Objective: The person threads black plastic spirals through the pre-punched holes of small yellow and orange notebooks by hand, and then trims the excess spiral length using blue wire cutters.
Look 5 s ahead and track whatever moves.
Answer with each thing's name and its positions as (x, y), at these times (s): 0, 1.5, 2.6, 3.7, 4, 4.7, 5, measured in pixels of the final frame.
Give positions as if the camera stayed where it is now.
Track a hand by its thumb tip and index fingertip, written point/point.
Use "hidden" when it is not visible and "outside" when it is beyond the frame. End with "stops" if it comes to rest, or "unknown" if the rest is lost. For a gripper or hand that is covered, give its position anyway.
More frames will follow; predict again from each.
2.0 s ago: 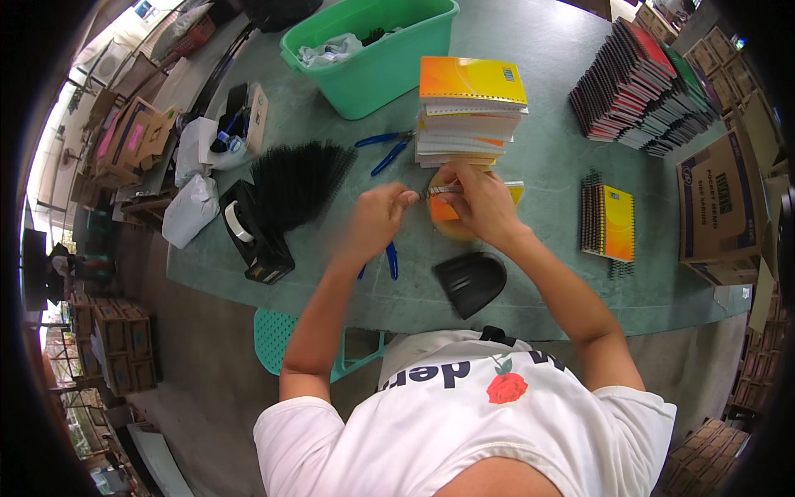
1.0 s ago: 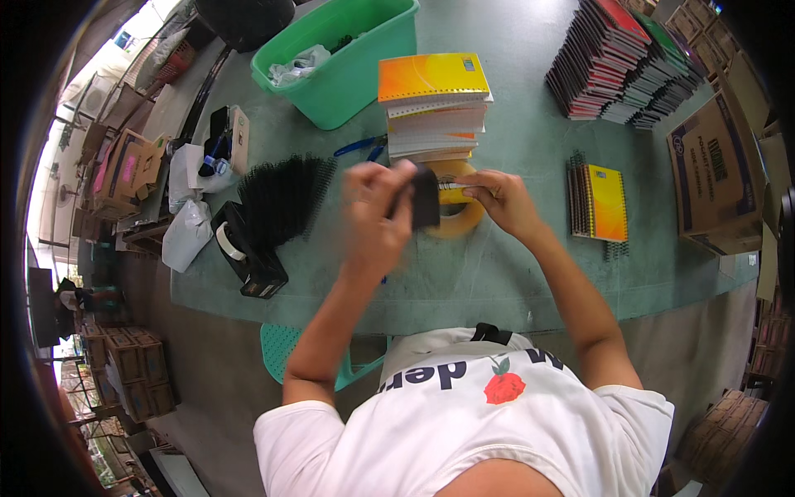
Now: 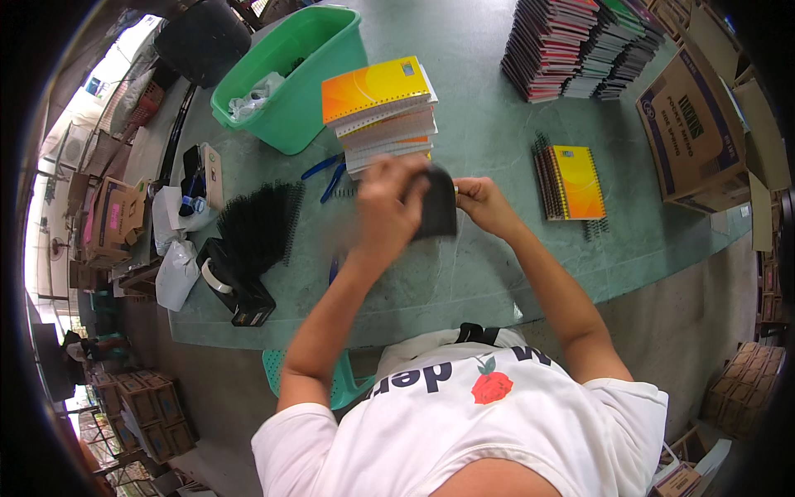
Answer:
black rubber pad: (436, 205) (446, 267) stops
yellow-orange notebook: (455, 190) (455, 183) (573, 173) (581, 179) stops
yellow-orange notebook: (374, 89) (374, 89) (374, 89) (372, 99) (373, 98) (360, 93) (367, 61)
black plastic spiral: (350, 193) (447, 204) (557, 177) hidden hidden hidden hidden
black plastic spiral: hidden hidden hidden (311, 236) (308, 237) (342, 110) (348, 150)
left hand: (424, 188)/(426, 170) (446, 217)/(445, 202) (292, 261)/(282, 265) (298, 272)/(291, 267) (268, 249)/(266, 244) (342, 148)/(341, 110) (332, 165)/(327, 132)
right hand: (444, 198)/(432, 185) (473, 187)/(477, 177) (578, 215)/(574, 195) (365, 116)/(331, 114) (364, 113)/(334, 111) (358, 104)/(335, 95) (402, 76)/(371, 65)

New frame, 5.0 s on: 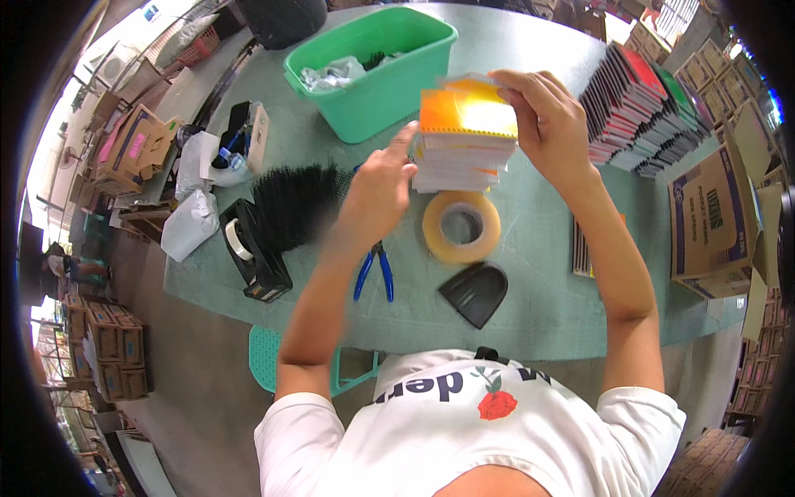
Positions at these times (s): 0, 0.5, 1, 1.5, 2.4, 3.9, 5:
black rubber pad: (475, 293) (475, 293) (475, 293) (475, 293) (475, 293) (443, 267) (442, 248)
yellow-orange notebook: (484, 84) (470, 214) (469, 218) (470, 219) (472, 223) (464, 223) (474, 226)
black plastic spiral: (426, 157) (416, 221) (420, 217) (419, 217) (418, 216) (403, 207) (456, 210)
left hand: (411, 166)/(417, 133) (428, 224)/(424, 213) (422, 218)/(419, 212) (421, 221)/(414, 223) (419, 218)/(412, 216) (437, 245)/(449, 227) (442, 233)/(450, 215)
right hand: (511, 110)/(491, 90) (460, 210)/(452, 199) (456, 217)/(445, 207) (443, 222)/(436, 212) (441, 226)/(441, 211) (478, 224)/(473, 212) (492, 225)/(487, 218)

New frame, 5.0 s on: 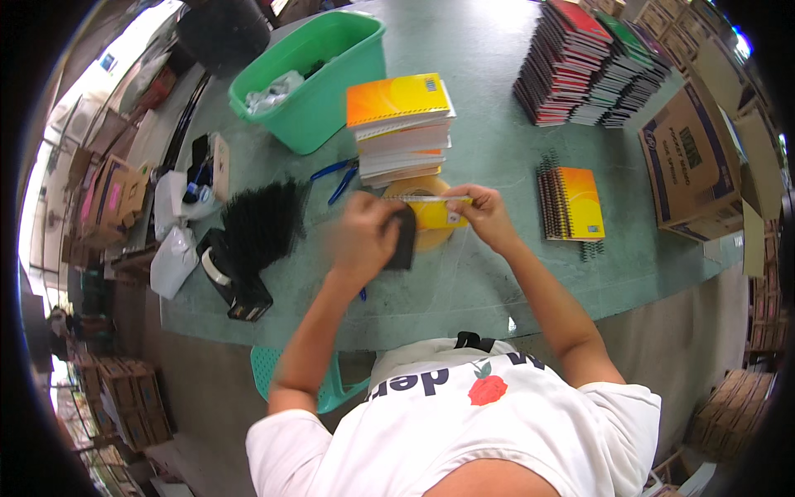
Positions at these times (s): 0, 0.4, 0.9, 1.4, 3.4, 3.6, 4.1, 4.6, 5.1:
black rubber pad: (401, 239) (430, 229) (433, 247) (448, 287) (443, 276) stops
yellow-orange notebook: (432, 211) (446, 205) (435, 207) (412, 217) (583, 204) (570, 199) (557, 205) stops
black plastic spiral: (407, 199) (351, 222) (381, 204) (394, 208) (568, 204) (554, 199) (551, 202) stops
black plastic spiral: hidden hidden hidden hidden hidden hidden hidden (254, 245) (266, 223)
left hand: (393, 224)/(397, 205) (407, 213)/(411, 191) (423, 220)/(430, 199) (443, 260)/(450, 243) (309, 235)/(299, 227) (286, 250)/(272, 251) (319, 219)/(305, 224) (262, 231)/(261, 236) (239, 219)/(251, 210)
right hand: (446, 206)/(441, 200) (448, 209)/(441, 200) (448, 217)/(438, 203) (442, 221)/(431, 206) (598, 204)/(597, 195) (591, 201)/(594, 190) (491, 122)/(478, 104) (379, 125)/(353, 116) (388, 116)/(356, 115)

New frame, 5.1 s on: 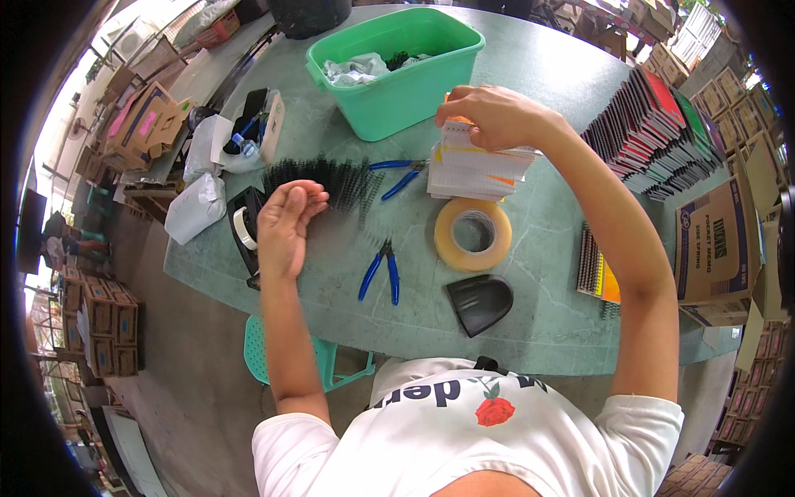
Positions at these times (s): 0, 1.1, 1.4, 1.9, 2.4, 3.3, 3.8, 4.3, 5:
yellow-orange notebook: (478, 128) (490, 118) (489, 118) (488, 112) (485, 112) (502, 155) (482, 225) stops
black plastic spiral: (325, 203) (429, 140) (430, 130) (433, 129) (435, 127) (394, 169) (410, 199) (424, 224) (417, 224)
left hand: (298, 190)/(312, 183) (450, 135)/(446, 130) (462, 123)/(453, 122) (461, 123)/(453, 118) (467, 121)/(456, 116) (433, 166)/(420, 147) (436, 242)/(430, 211) (435, 224)/(428, 221) (430, 226)/(421, 214)
right hand: (477, 134)/(446, 122) (475, 125)/(452, 108) (477, 126)/(455, 105) (478, 126)/(455, 100) (478, 123)/(455, 99) (525, 169)/(508, 136) (463, 230)/(454, 213) (453, 218)/(448, 208) (451, 226)/(446, 212)

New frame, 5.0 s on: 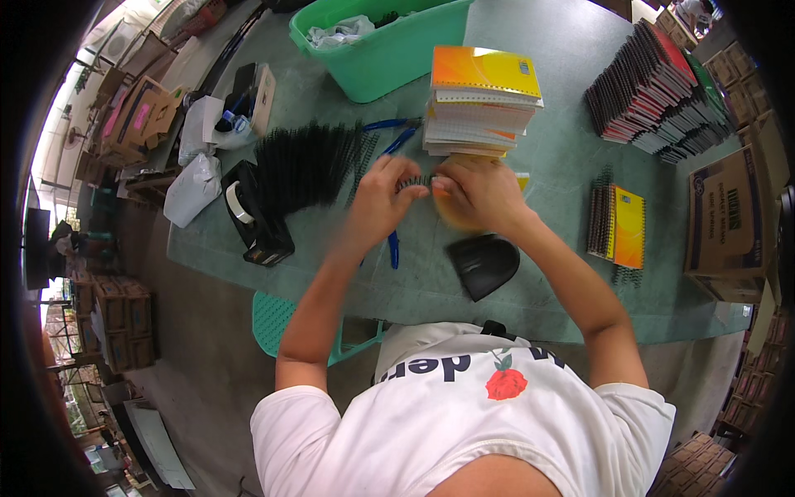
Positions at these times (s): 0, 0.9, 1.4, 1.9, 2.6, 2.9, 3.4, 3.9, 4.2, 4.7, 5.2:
black rubber pad: (483, 265) (482, 247) (452, 227) (396, 198) (383, 175) (442, 228) (440, 178) (471, 222) (481, 201) (488, 271) (435, 226)
yellow-orange notebook: (478, 186) (476, 188) (480, 190) (466, 205) (470, 206) (469, 189) (474, 192) (489, 190) (498, 191) (472, 190) (485, 211)
black plastic spiral: (414, 183) (413, 175) (415, 175) (438, 221) (418, 214) (407, 181) (406, 180) (404, 178) (417, 177) (438, 175) hidden
left hand: (427, 184)/(418, 172) (468, 243)/(475, 202) (441, 211)/(456, 187) (413, 175)/(412, 160) (368, 139)/(369, 129) (428, 203)/(444, 185) (435, 192)/(444, 166) (453, 195)/(461, 175) (462, 188)/(474, 166) (488, 245)/(495, 227) (436, 193)/(438, 180)
right hand: (450, 184)/(444, 169) (497, 189)/(491, 173) (502, 196)/(496, 183) (476, 217)/(476, 209) (486, 207)/(490, 200) (481, 189)/(482, 179) (484, 191)/(478, 180) (498, 196)/(494, 184) (499, 197)/(492, 182) (493, 201)/(488, 185) (496, 223)/(481, 211)

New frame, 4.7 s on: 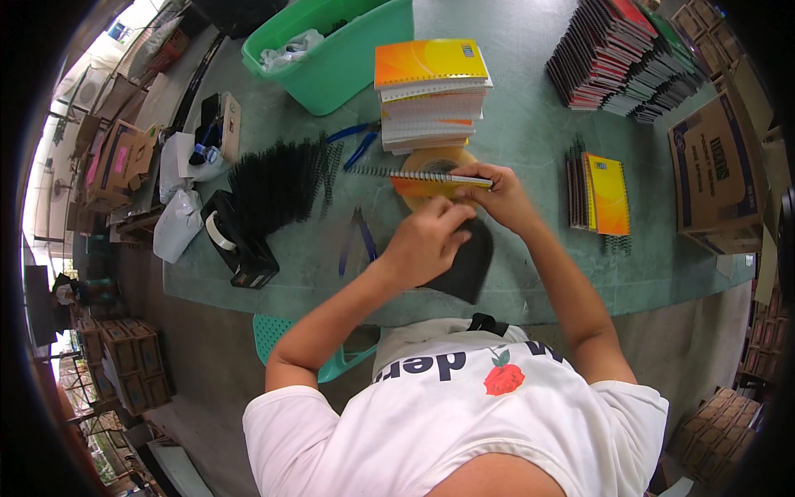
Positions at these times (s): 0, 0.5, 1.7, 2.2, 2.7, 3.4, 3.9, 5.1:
black rubber pad: (465, 262) (406, 225) (401, 173) (438, 248) (377, 194) (338, 156) (413, 236) (442, 263)
yellow-orange notebook: (439, 184) (454, 202) (448, 178) (448, 182) (432, 204) (437, 192) stops
black plastic spiral: (402, 174) hidden (430, 169) (385, 179) (402, 218) (415, 182) (404, 183) (370, 184)
left hand: (461, 236)/(464, 217) (402, 192)/(404, 179) (393, 176)/(393, 150) (440, 220)/(431, 197) (393, 178)/(390, 172) (310, 123)/(297, 105) (403, 216)/(411, 195) (423, 186)/(422, 171)
right hand: (462, 191)/(454, 176) (468, 212)/(449, 203) (457, 178)/(450, 169) (464, 184)/(459, 170) (459, 214)/(452, 204) (453, 192)/(451, 175) (452, 185)/(454, 175) (442, 183)/(441, 171)

